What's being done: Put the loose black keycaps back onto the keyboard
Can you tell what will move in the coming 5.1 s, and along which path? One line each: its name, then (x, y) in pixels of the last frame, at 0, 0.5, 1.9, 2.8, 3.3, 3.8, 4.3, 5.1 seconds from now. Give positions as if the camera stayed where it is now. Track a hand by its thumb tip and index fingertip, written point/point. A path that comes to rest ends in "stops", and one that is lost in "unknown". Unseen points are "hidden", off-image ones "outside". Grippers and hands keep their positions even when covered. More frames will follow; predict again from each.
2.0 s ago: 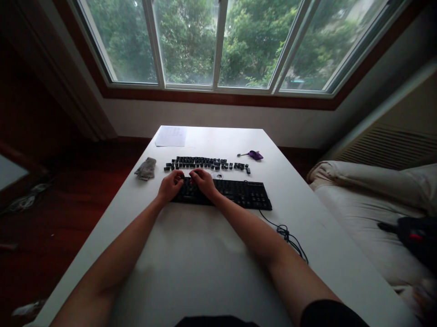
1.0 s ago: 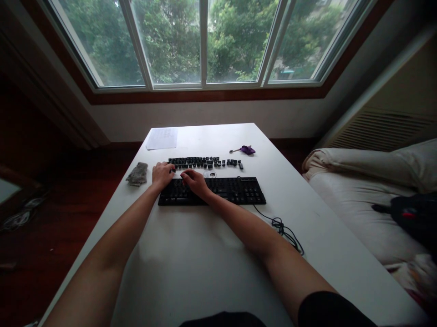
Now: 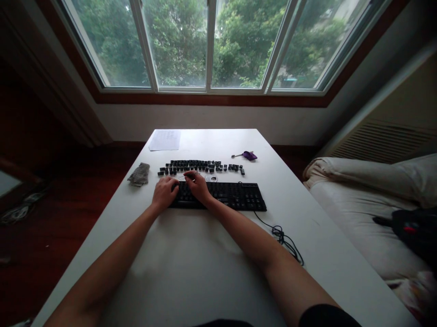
black wire keycap puller: (188, 176) (189, 175) (188, 177) (183, 183) (190, 184) (191, 179) (194, 175) (200, 176)
black keycap: hidden hidden hidden hidden hidden (185, 185) (188, 181) (192, 180)
left hand: (178, 187)/(179, 184) (180, 193)/(182, 189) (189, 204)/(186, 191) (184, 203)/(182, 192) (185, 203)/(182, 193) (183, 189)/(184, 185) (187, 184)/(188, 179) (190, 185)/(193, 181)
right hand: (186, 177)/(184, 175) (187, 177)/(184, 175) (188, 173)/(188, 173) (182, 184)/(185, 185) (190, 185)/(192, 185) (192, 181)/(192, 181) (193, 173)/(195, 175) (199, 174)/(202, 175)

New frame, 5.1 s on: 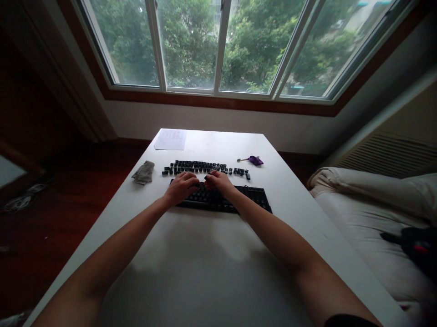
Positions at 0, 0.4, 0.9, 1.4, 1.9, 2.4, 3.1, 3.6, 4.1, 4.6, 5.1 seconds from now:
black wire keycap puller: (207, 178) (213, 179) (214, 179) (213, 179) (211, 178) (201, 179) (198, 186) (206, 182) (208, 181) (209, 181) (214, 183)
black keycap: (199, 182) (182, 170) (184, 169) (180, 170) hidden hidden hidden hidden hidden hidden hidden
black keycap: hidden hidden hidden hidden hidden hidden hidden (197, 189) (201, 187) (203, 185) (190, 171)
left hand: (197, 187)/(200, 183) (182, 173)/(183, 171) (183, 174)/(185, 172) (180, 173)/(181, 172) (181, 174)/(182, 172) (180, 172)/(181, 171) (182, 172)/(183, 171) (195, 192)/(197, 189) (198, 193)/(201, 184) (200, 193)/(204, 190) (189, 174)/(191, 172)
right hand: (206, 176)/(208, 177) (214, 177)/(216, 177) (215, 177)/(217, 178) (214, 176)/(216, 177) (212, 176)/(212, 178) (202, 181)/(201, 182) (199, 190)/(199, 189) (205, 186)/(207, 185) (208, 182)/(210, 181) (210, 181)/(213, 181) (218, 182)/(220, 182)

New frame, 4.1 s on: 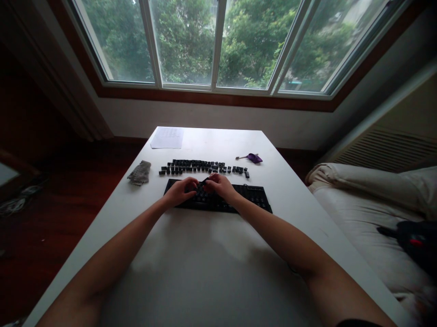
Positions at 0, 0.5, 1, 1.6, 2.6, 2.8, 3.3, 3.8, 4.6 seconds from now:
black wire keycap puller: (206, 181) (207, 181) (212, 183) (213, 183) (196, 180) (195, 183) (208, 182) (209, 180) (213, 182)
black keycap: (198, 187) (201, 185) (187, 170) (185, 169) hidden hidden hidden hidden hidden
left hand: (195, 193)/(199, 184) (198, 193)/(202, 190) (186, 173)/(188, 171) (185, 173)/(186, 170) (192, 187)/(193, 186) (192, 188)/(193, 186) (194, 187)/(196, 185) (199, 189)/(203, 182) (205, 192)/(210, 189)
right hand: (205, 182)/(208, 181) (208, 181)/(211, 180) (216, 181)/(218, 181) (216, 182)/(219, 182) (198, 182)/(198, 185) (197, 189)/(196, 189) (210, 182)/(212, 182) (210, 181)/(212, 182) (215, 182)/(216, 183)

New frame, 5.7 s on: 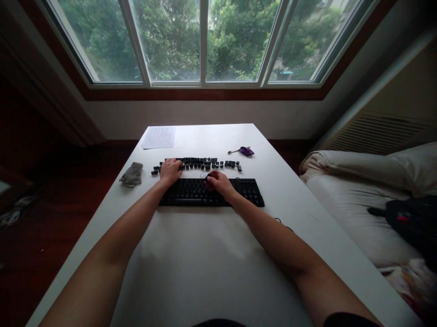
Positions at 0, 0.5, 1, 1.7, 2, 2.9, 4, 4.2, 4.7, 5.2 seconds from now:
black wire keycap puller: (207, 177) (200, 177) (197, 184) (204, 176) (205, 177) (208, 175) (202, 178) (198, 182) (209, 179) (208, 175)
black keycap: hidden hidden hidden (197, 182) (201, 183) (188, 170) hidden hidden hidden hidden
left hand: (181, 170)/(182, 167) (190, 182)/(192, 180) (189, 183)/(191, 183) (194, 186)/(198, 180) (198, 190)/(203, 186) (189, 173)/(191, 171) (194, 179)/(195, 177) (194, 182)/(195, 179) (193, 182)/(195, 180) (198, 186)/(202, 178)
right hand: (207, 178)/(208, 177) (200, 179)/(200, 179) (198, 189)/(196, 188) (203, 178)/(205, 177) (205, 179)/(207, 178) (207, 178)/(208, 179) (203, 179)/(203, 180) (199, 185)/(198, 186) (209, 182)/(210, 180) (208, 178)/(209, 176)

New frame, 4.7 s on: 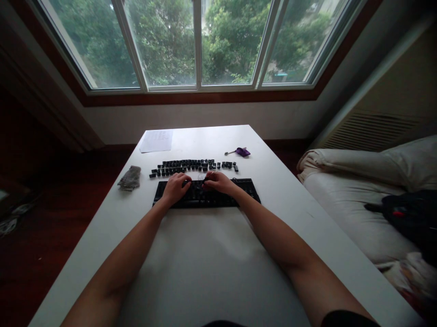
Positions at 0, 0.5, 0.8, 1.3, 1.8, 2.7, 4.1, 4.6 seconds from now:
black wire keycap puller: (205, 180) (204, 175) (205, 176) (205, 177) (204, 177) (217, 166) (208, 173) (208, 172)
black keycap: hidden (197, 182) (201, 183) (201, 184) (202, 185) hidden (193, 182) (186, 169)
left hand: (190, 183)/(192, 181) (195, 187)/(198, 179) (197, 190)/(203, 185) (198, 191)/(204, 188) (202, 189)/(203, 189) (203, 191)/(205, 189) (195, 186)/(196, 183) (188, 171)/(189, 169)
right hand: (204, 183)/(206, 181) (203, 179)/(205, 177) (204, 179)/(207, 178) (204, 179)/(205, 179) (203, 180)/(206, 180) (214, 168)/(216, 172) (208, 173)/(211, 174) (208, 173)/(212, 175)

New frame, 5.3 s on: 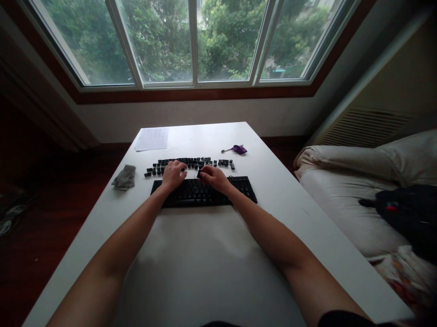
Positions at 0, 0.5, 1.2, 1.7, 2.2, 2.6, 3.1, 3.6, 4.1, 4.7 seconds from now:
black wire keycap puller: (199, 173) (195, 182) (201, 173) (203, 174) (205, 176) (205, 175) (205, 174) (201, 175) (199, 182) (203, 175)
black keycap: hidden hidden (192, 181) (199, 182) (201, 183) (188, 167) (188, 166) hidden hidden hidden
left hand: (186, 172)/(187, 169) (192, 187)/(194, 185) (189, 186)/(194, 179) (196, 189)/(201, 182) (199, 186)/(201, 182) (188, 170)/(190, 167) (188, 170)/(189, 166) (190, 175)/(192, 173) (195, 185)/(197, 183) (197, 185)/(200, 181)
right hand: (200, 174)/(201, 174) (198, 188)/(197, 187) (202, 176)/(204, 174) (203, 175)/(206, 175) (205, 176)/(206, 177) (203, 174)/(207, 175) (205, 172)/(207, 174) (201, 176)/(202, 175) (203, 187)/(203, 186) (205, 174)/(207, 173)

